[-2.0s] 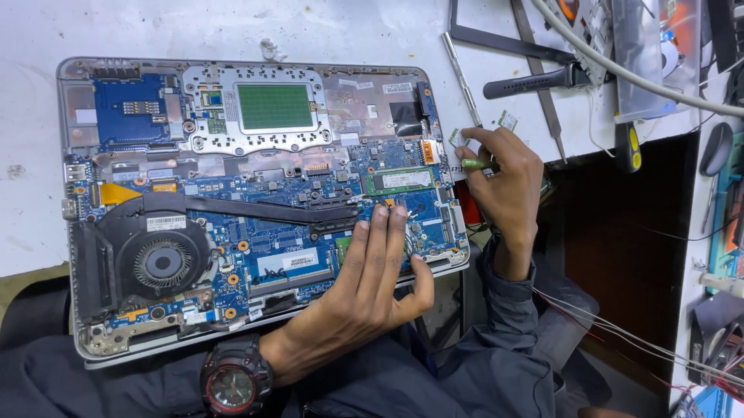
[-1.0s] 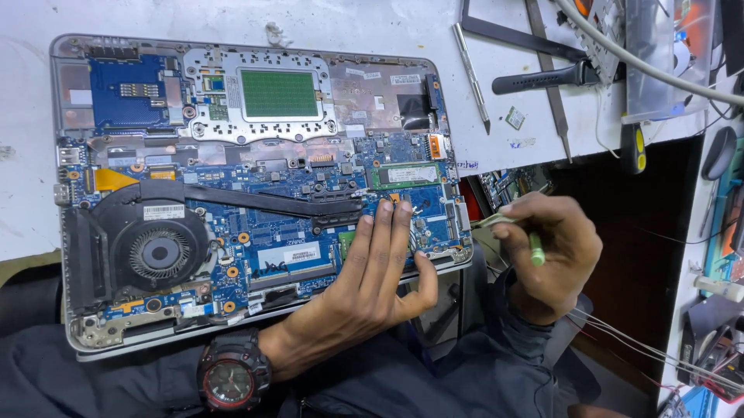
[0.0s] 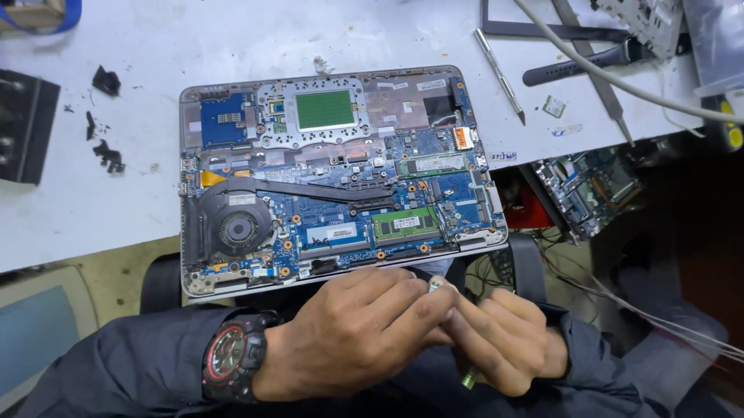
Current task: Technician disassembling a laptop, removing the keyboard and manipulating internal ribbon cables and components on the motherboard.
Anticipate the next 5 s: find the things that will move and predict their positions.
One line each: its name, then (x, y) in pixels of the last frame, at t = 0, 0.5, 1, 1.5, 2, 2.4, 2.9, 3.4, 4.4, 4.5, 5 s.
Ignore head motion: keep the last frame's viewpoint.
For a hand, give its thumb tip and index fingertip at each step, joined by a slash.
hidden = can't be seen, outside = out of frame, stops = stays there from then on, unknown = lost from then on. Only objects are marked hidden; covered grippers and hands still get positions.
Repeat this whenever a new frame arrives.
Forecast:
small wireless card with white label: (437, 284) (451, 263) (465, 237) (476, 217) (477, 216) (477, 215) (479, 216) (476, 217) (474, 217) (474, 218) (466, 223)
green precision screwdriver: (472, 374) (526, 384) (562, 344) (555, 333) (551, 324) (548, 321) (545, 308) (531, 282) (520, 275) (520, 277) (499, 279)
left hand: (455, 330)/(450, 295) (441, 282)/(471, 270) (440, 223)/(466, 221) (466, 229)/(472, 220) (468, 229)/(470, 224) (467, 230)/(467, 224) (468, 229)/(467, 226) (467, 235)/(462, 224) (429, 195)/(470, 217) (430, 194)/(470, 213) (436, 197)/(444, 222)
right hand: (456, 342)/(454, 310) (504, 349)/(489, 310) (538, 284)/(530, 271) (534, 278)/(523, 271) (532, 275)/(516, 266) (537, 271)/(511, 261) (534, 258)/(509, 251) (515, 239)/(508, 227) (472, 256)/(499, 219) (472, 257)/(499, 221) (478, 250)/(480, 223)

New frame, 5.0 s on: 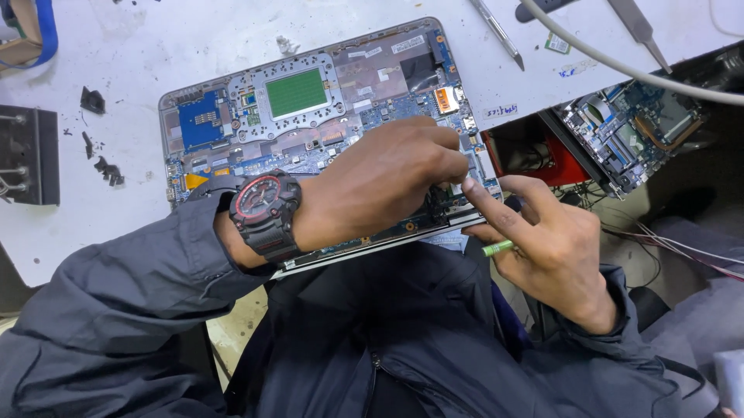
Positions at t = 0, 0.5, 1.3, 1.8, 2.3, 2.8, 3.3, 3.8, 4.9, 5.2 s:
small wireless card with white label: (458, 189) (461, 180) (463, 179) (466, 172) stops
green precision screwdriver: (502, 246) (501, 242) (518, 231) (529, 217) (619, 22) (595, 30) (635, 98) (559, 177) (556, 204) (552, 205)
left hand: (420, 166)/(430, 192) (416, 194)/(436, 197) (503, 299)/(496, 281) (461, 236)/(460, 220) (470, 223)/(462, 223) (465, 208)/(463, 221) (477, 214)/(468, 196) (477, 195)/(457, 184) (472, 206)/(466, 205) (470, 210)/(464, 209)
right hand: (480, 216)/(472, 187) (519, 229)/(470, 188) (481, 219)/(476, 181) (488, 215)/(492, 173) (639, 20)/(619, 20) (600, 22)/(587, 22) (652, 99)/(625, 95) (562, 190)/(540, 173) (546, 216)/(525, 195) (544, 216)/(521, 197)

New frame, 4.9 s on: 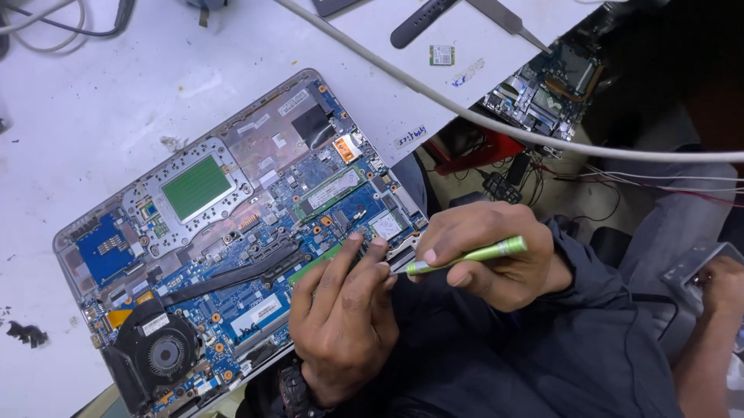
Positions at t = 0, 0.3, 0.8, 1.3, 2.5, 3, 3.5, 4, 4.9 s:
green precision screwdriver: (463, 257) (460, 258) (461, 254) (452, 248) (429, 233) (431, 231) (449, 253) (447, 203) (406, 222)
left hand: (389, 277)/(387, 273) (390, 278)/(386, 276) (386, 277)/(383, 272) (385, 285)/(381, 279) (397, 291)/(374, 279) (379, 287)/(367, 284) (379, 286)/(368, 284) (385, 278)/(374, 257) (363, 282)/(368, 255)
right hand: (456, 274)/(434, 253) (455, 274)/(431, 256) (460, 271)/(434, 252) (442, 259)/(432, 238) (424, 251)/(430, 220) (428, 246)/(435, 217) (446, 285)/(438, 241) (431, 225)/(456, 172) (392, 237)/(405, 212)

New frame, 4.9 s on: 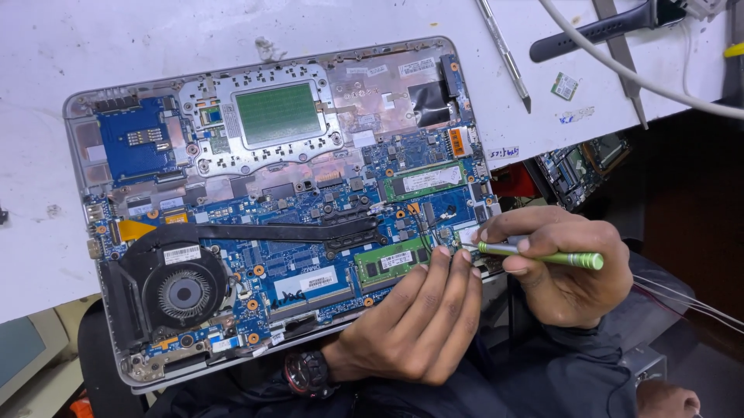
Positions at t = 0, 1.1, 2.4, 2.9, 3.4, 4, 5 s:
green precision screwdriver: (535, 254) (527, 244) (533, 237) (609, 287) (578, 296) (559, 287) (573, 298)
left hand: (477, 302)/(475, 272) (481, 297)/(474, 273) (493, 306)/(483, 283) (513, 322)/(496, 302) (514, 326)/(493, 307) (490, 306)/(486, 304) (457, 303)/(488, 293)
right hand: (514, 264)/(534, 244) (484, 254)/(549, 220) (507, 240)/(567, 198) (595, 290)/(655, 266) (561, 306)/(620, 274) (541, 297)/(599, 277) (563, 308)/(615, 299)

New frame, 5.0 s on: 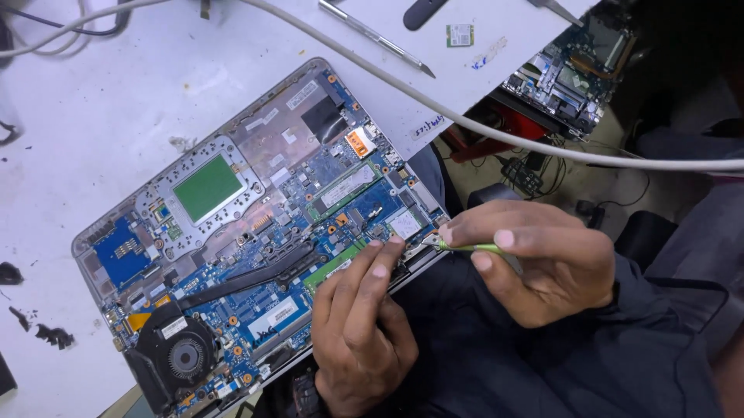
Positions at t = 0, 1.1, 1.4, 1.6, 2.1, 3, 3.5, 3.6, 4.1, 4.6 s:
green precision screwdriver: (477, 247) (477, 282) (475, 287) (473, 287) (481, 286) (406, 95) (355, 84) (342, 91) stops
left hand: (381, 289)/(386, 274) (422, 287)/(402, 265) (413, 284)/(406, 265) (409, 281)/(406, 270) (414, 292)/(410, 271) (431, 383)/(433, 360) outside/(412, 386) outside/(409, 390) outside/(398, 395) (427, 381)/(428, 361)
right hand: (482, 259)/(500, 236) (502, 287)/(533, 256) (501, 292)/(531, 258) (498, 293)/(531, 260) (503, 292)/(538, 256) (409, 104)/(402, 68) (383, 83)/(366, 54) (397, 81)/(384, 55) outside outside

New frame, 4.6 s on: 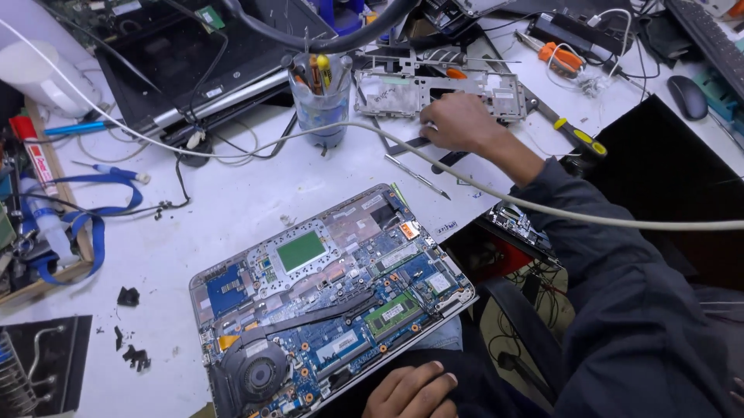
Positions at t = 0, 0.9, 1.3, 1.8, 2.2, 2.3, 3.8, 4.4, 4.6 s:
silver metal chassis frame: (437, 89) (439, 57) (397, 78) (411, 78) (427, 78) (425, 75) (457, 101) stops
black smartphone: hidden (409, 71) (409, 81) (409, 91) (410, 94) (404, 87) (482, 182) (471, 227) (457, 229)
left hand: (464, 395)/(462, 390) (490, 410)/(471, 407) (493, 409)/(477, 406) (491, 407)/(476, 406) (490, 404)/(477, 404) (488, 406)/(475, 407) (493, 415)/(480, 414) (493, 390)/(484, 393) (492, 392)/(483, 391)
right hand: (428, 126)/(427, 128) (440, 90)/(438, 93) (434, 98)/(425, 106) (415, 106)/(401, 87) (405, 107)/(415, 98) (410, 103)/(423, 95) (492, 190)/(517, 175) (471, 269)/(499, 252) (465, 275)/(484, 252)

